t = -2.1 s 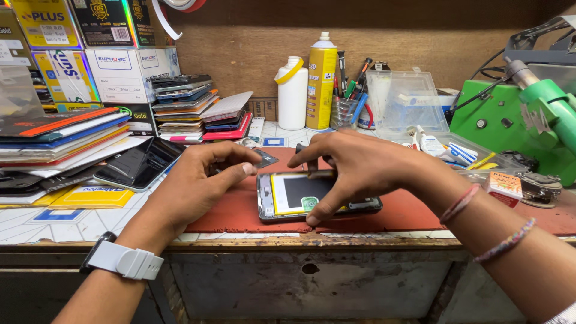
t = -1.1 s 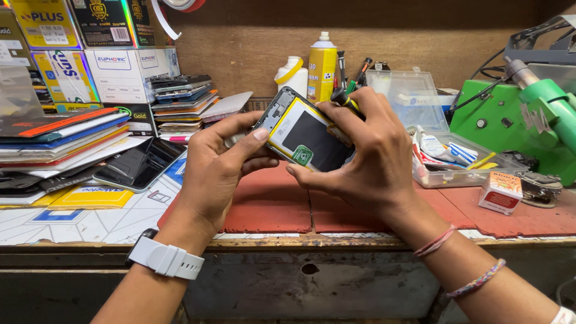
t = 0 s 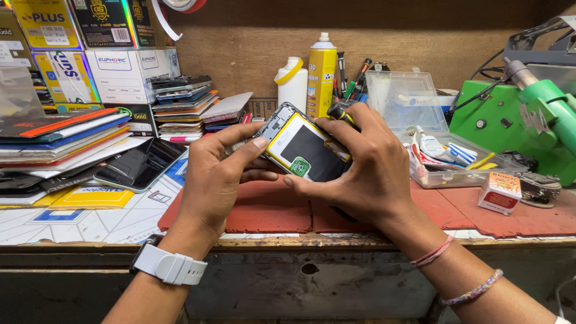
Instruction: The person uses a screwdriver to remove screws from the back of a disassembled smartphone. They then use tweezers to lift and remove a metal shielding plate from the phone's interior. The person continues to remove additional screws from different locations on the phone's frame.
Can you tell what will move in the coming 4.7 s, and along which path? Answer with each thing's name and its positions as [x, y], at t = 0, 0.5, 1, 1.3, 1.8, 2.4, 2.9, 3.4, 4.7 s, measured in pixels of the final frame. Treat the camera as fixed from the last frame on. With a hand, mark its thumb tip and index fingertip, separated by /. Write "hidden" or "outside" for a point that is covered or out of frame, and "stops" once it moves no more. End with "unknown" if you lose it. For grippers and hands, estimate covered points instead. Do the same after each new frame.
opened smartphone with exposed battery: [308, 151] [307, 155] [303, 160] [301, 163] [298, 170] [288, 147] [287, 146] [291, 144] [297, 144]
black and yellow screwdriver: [347, 119] [344, 123] [335, 127] [332, 128] [333, 129] [358, 139] [360, 150] [361, 162] hidden
left hand: [261, 139]/[272, 127] [259, 141]/[271, 136] [259, 137]/[265, 146] [252, 137]/[262, 149] [263, 143]/[266, 155] [239, 130]/[245, 142] [237, 129]/[246, 139] [230, 127]/[247, 135] [228, 130]/[247, 136]
right hand: [288, 180]/[323, 125] [287, 183]/[319, 131] [285, 191]/[312, 135] [284, 194]/[307, 136] [289, 179]/[310, 142] [330, 136]/[327, 127] [334, 134]/[326, 124] [339, 130]/[332, 118] [343, 130]/[339, 114]

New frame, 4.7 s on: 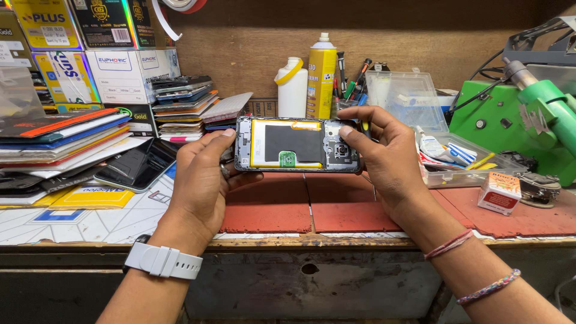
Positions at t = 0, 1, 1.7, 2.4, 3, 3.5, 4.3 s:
opened smartphone with exposed battery: [298, 145] [298, 147] [296, 147] [302, 146] [303, 146] [309, 161] [305, 194]
left hand: [230, 130]/[249, 136] [258, 147]/[252, 117] [255, 147]/[247, 112] [236, 135]/[251, 115] [230, 137]/[252, 114] [272, 156]/[267, 137] [312, 180]/[305, 166]
right hand: [344, 130]/[340, 115] [343, 132]/[339, 116] [341, 133]/[339, 117] [346, 131]/[344, 117] [347, 131]/[345, 116] [348, 131]/[349, 116] [373, 123]/[391, 89]

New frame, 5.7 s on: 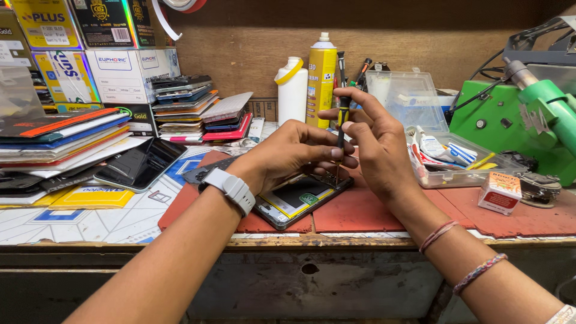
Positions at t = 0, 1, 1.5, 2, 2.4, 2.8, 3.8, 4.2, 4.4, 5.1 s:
left hand: [337, 149]/[348, 150] [339, 153]/[345, 149] [342, 154]/[351, 154] [353, 153]/[335, 146] [351, 154]/[338, 151] [342, 155]/[339, 153] [338, 162]/[349, 155] [347, 163]/[341, 159] [340, 168]/[348, 165] [327, 174]/[330, 166]
right hand: [350, 124]/[336, 93] [358, 124]/[338, 92] [357, 126]/[337, 90] [358, 127]/[337, 91] [357, 125]/[338, 90] [354, 124]/[335, 88] [347, 127]/[341, 90] [347, 128]/[342, 89] [346, 130]/[343, 90] [334, 132]/[332, 87]

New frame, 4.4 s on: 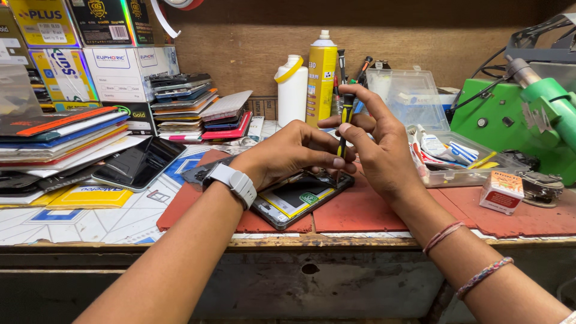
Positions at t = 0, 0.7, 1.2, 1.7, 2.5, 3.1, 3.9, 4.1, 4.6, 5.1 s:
black and yellow screwdriver: [344, 133] [335, 135] [336, 134] [341, 134] [340, 134] [340, 134] [339, 134] [340, 134] [344, 131] [352, 121]
left hand: [340, 167]/[348, 164] [327, 173]/[329, 165] [322, 173]/[331, 165] [325, 175]/[334, 168] [326, 174]/[334, 168] [326, 173]/[333, 169] [327, 174]/[334, 169] [327, 174]/[335, 169] [327, 177]/[336, 169] [330, 174]/[334, 163]
right hand: [346, 129]/[343, 89] [334, 130]/[332, 86] [334, 133]/[331, 90] [344, 130]/[338, 87] [341, 133]/[335, 91] [342, 134]/[334, 91] [335, 137]/[333, 89] [341, 134]/[337, 91] [345, 129]/[343, 86] [357, 117]/[362, 77]

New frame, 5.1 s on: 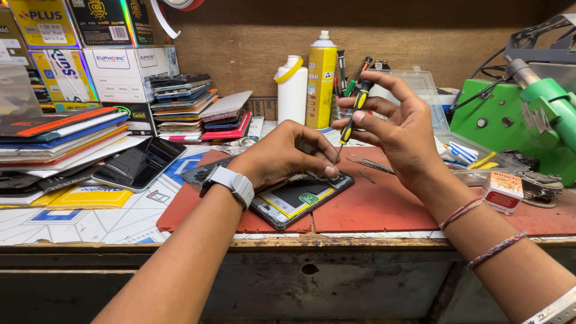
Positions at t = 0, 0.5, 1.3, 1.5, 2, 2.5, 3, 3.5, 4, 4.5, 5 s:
black and yellow screwdriver: [353, 120] [362, 117] [359, 120] [361, 120] [362, 129] stops
left hand: [330, 173]/[334, 162] [256, 131]/[255, 122] [234, 150]/[235, 140] [247, 126]/[245, 118] [344, 152]/[349, 142] [344, 155]/[349, 147] [342, 156]/[348, 148] [342, 153]/[340, 144] [341, 148]/[342, 148] [346, 157]/[355, 153] [356, 155]/[353, 153]
right hand: [358, 116]/[363, 76] [369, 113]/[381, 75] [363, 115]/[373, 78] [368, 116]/[377, 78] [368, 123]/[365, 87] [365, 128]/[363, 91] [364, 127]/[362, 90] [364, 128]/[363, 90] [362, 128]/[363, 89] [370, 118]/[362, 91] [380, 112]/[360, 93]

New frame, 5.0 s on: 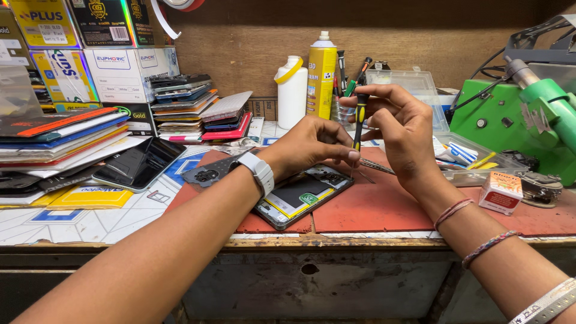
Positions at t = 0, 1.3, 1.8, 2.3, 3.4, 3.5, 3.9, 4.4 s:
left hand: [355, 155]/[351, 153] [350, 138]/[366, 137] [354, 142]/[361, 147] [354, 142]/[362, 147] [351, 141]/[364, 133] [349, 142]/[359, 134] [362, 150]/[361, 134] [360, 146]/[357, 128]

